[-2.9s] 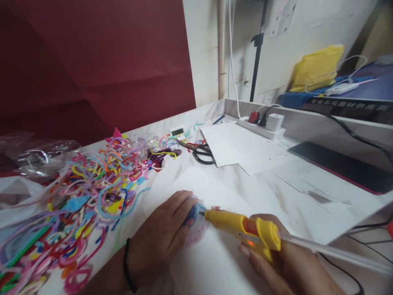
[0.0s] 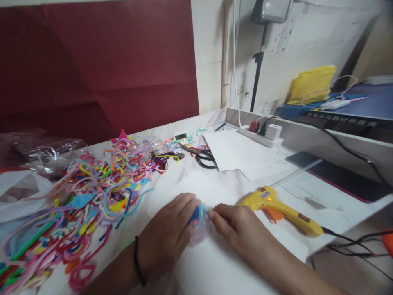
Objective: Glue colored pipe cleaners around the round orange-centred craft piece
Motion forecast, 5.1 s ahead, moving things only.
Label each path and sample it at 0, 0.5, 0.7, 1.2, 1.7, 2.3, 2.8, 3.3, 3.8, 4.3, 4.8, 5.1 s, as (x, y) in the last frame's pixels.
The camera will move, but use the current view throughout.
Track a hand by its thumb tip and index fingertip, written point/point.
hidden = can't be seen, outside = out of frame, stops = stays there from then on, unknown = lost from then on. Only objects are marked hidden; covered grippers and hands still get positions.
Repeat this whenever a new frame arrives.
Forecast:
left hand: (193, 225)/(203, 204) (190, 226)/(202, 205) (190, 225)/(203, 204) (193, 224)/(203, 204) (192, 226)/(203, 205) (195, 222)/(204, 208) (198, 222)/(207, 213) (200, 219)/(207, 207) (197, 220)/(203, 201) (193, 222)/(200, 198) (195, 220)/(202, 199) (196, 221)/(202, 200)
right hand: (210, 211)/(215, 232) (207, 217)/(210, 224) (209, 219)/(211, 225) (210, 224)/(209, 229) (207, 221)/(209, 230) (211, 218)/(209, 227) (206, 215)/(206, 222) unknown

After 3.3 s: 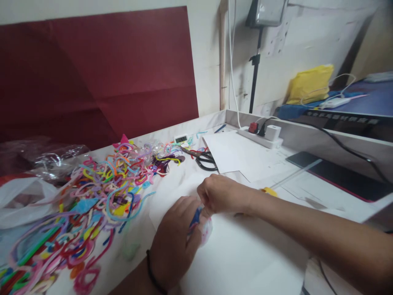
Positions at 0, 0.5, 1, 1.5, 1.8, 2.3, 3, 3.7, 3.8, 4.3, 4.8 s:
left hand: (201, 221)/(208, 209) (198, 223)/(204, 204) (195, 225)/(201, 200) (197, 223)/(203, 201) (197, 224)/(203, 203) (194, 222)/(198, 194) (193, 229)/(197, 194) (191, 229)/(197, 196) (192, 229)/(197, 196) (190, 229)/(195, 196) (189, 231)/(189, 195)

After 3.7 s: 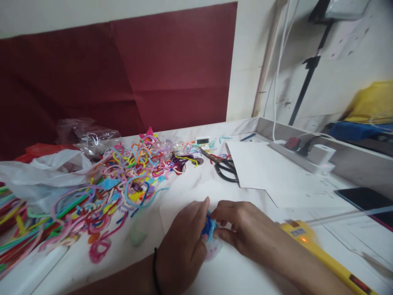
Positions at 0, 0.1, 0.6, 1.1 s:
round orange-centred craft piece: (210, 234) (210, 233) (211, 232) (205, 227)
left hand: (200, 236)/(213, 205) (201, 236)/(213, 204) (199, 236)/(211, 204) (197, 237)/(205, 200)
right hand: (218, 232)/(212, 231) (220, 232)/(211, 229) (226, 238)/(215, 225) (226, 230)/(217, 215)

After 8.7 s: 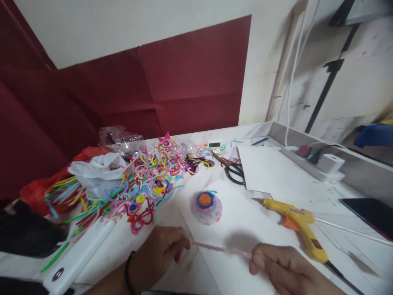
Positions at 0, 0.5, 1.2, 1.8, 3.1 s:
pink pipe cleaner: (220, 249) (222, 238) (221, 225) (218, 228) (216, 232)
left hand: (186, 239)/(184, 257) (177, 225)/(174, 240) (172, 207)/(167, 222) (166, 205)/(163, 219) (212, 220)/(205, 192)
right hand: (256, 250)/(257, 275) (272, 247)/(286, 274) (276, 245)/(286, 269) (280, 249)/(288, 266) (253, 197)/(253, 206)

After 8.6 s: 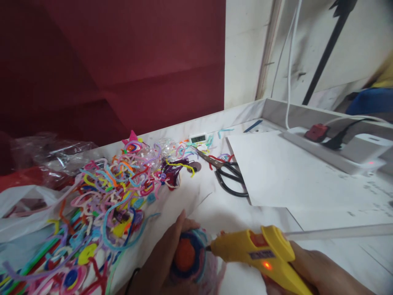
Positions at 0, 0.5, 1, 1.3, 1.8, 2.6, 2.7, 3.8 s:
round orange-centred craft piece: (192, 257) (191, 258) (189, 265) (189, 264) (187, 264) (191, 263) (191, 264) (197, 267)
pink pipe cleaner: (221, 275) (221, 275) (221, 275) (220, 277) (219, 281) outside outside (257, 261)
left hand: (194, 275)/(182, 219) (193, 284)/(180, 219) (194, 294)/(182, 220) (193, 290)/(182, 220) (195, 291)/(184, 220) (193, 278)/(204, 241) (193, 279)/(204, 242) (198, 279)/(210, 247)

